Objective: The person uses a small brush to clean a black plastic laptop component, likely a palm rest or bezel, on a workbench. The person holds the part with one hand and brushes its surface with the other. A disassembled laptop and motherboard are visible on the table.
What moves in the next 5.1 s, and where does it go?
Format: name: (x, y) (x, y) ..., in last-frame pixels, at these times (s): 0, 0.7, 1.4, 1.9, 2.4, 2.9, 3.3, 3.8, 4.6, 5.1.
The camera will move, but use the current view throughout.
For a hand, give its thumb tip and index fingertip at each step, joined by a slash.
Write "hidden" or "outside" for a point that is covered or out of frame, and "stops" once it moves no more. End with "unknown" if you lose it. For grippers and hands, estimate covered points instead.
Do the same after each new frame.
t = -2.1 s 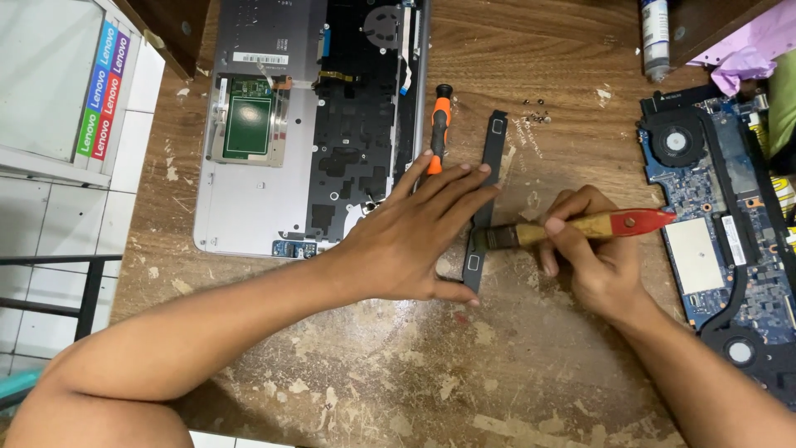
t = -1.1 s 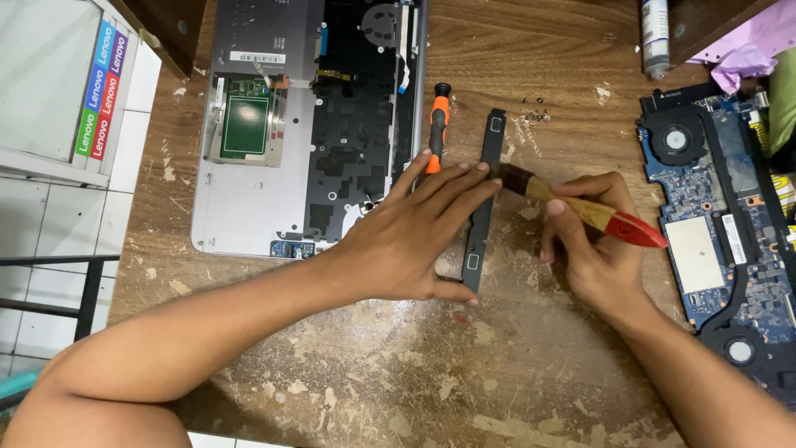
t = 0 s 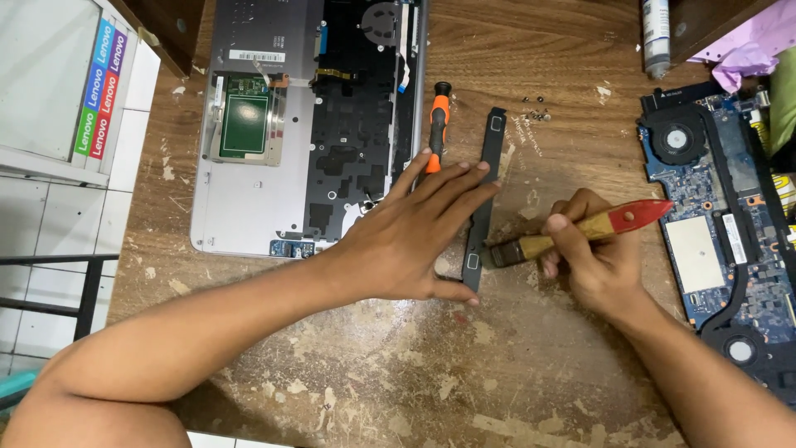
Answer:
wooden brush with red-tipped handle: (578, 231) (578, 221) (587, 222) (573, 231) (558, 251) (563, 236) (561, 236) (554, 250) (554, 254) (568, 239)
right hand: (551, 220)/(561, 237) (554, 213)/(556, 217) (568, 212)/(567, 222) (549, 223)/(553, 228) (532, 253)/(536, 257) (531, 237)/(533, 235) (531, 238)/(534, 233) (525, 253)/(528, 257) (525, 259)/(527, 262) (539, 239)/(541, 243)

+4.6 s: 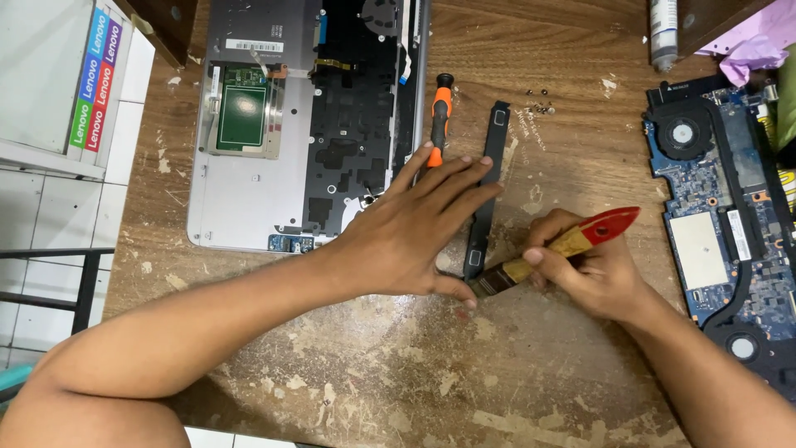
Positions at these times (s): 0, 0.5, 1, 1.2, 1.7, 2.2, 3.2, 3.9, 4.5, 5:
wooden brush with red-tipped handle: (557, 250) (572, 235) (582, 224) (565, 249) (561, 253) (587, 231) (587, 232) (582, 266) (600, 236) (613, 230)
left hand: (479, 309)/(501, 185) (481, 307)/(501, 186) (481, 308)/(500, 185) (484, 307)/(499, 185) (481, 308)/(501, 186) (481, 308)/(498, 186) (481, 307)/(501, 186) (481, 307)/(501, 186) (478, 303)/(506, 197) (482, 312)/(503, 221)
right hand: (528, 255)/(530, 259) (542, 235)/(544, 239) (548, 218)/(554, 222) (533, 252)/(537, 256) (533, 256)/(533, 260) (552, 220)/(559, 231) (555, 217)/(569, 229) (535, 258)/(558, 268) (561, 204)/(581, 226) (581, 193)/(600, 219)

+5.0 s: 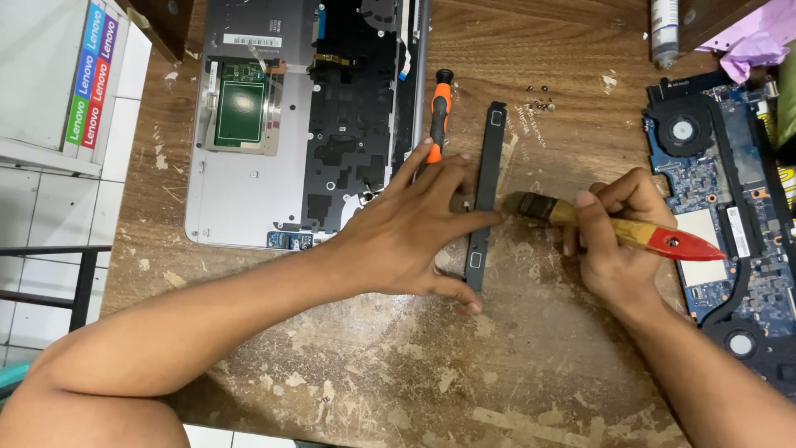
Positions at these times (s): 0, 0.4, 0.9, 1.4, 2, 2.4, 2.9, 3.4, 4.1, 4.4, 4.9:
wooden brush with red-tipped handle: (613, 228) (611, 228) (611, 228) (616, 230) (614, 221) (609, 205) (622, 190) (612, 193) (586, 242) (593, 239) (568, 247)
long black plastic laptop part: (485, 197) (470, 204) (460, 227) (462, 231) (475, 245) stops
left hand: (481, 309)/(502, 218) (488, 277)/(479, 220) (468, 244)/(474, 219) (465, 248)/(482, 212) (473, 244)/(488, 218) (480, 259)/(492, 214) (480, 263)/(493, 220) (480, 263)/(491, 222) (485, 265)/(500, 181) stops
right hand: (581, 191)/(600, 216) (576, 191)/(596, 217) (575, 192)/(593, 218) (589, 194)/(606, 216) (594, 188)/(613, 210) (601, 179)/(585, 166) (574, 188)/(576, 173) (561, 190)/(567, 178) (535, 250)/(532, 232) (539, 247)/(540, 226) (518, 254)/(513, 233)

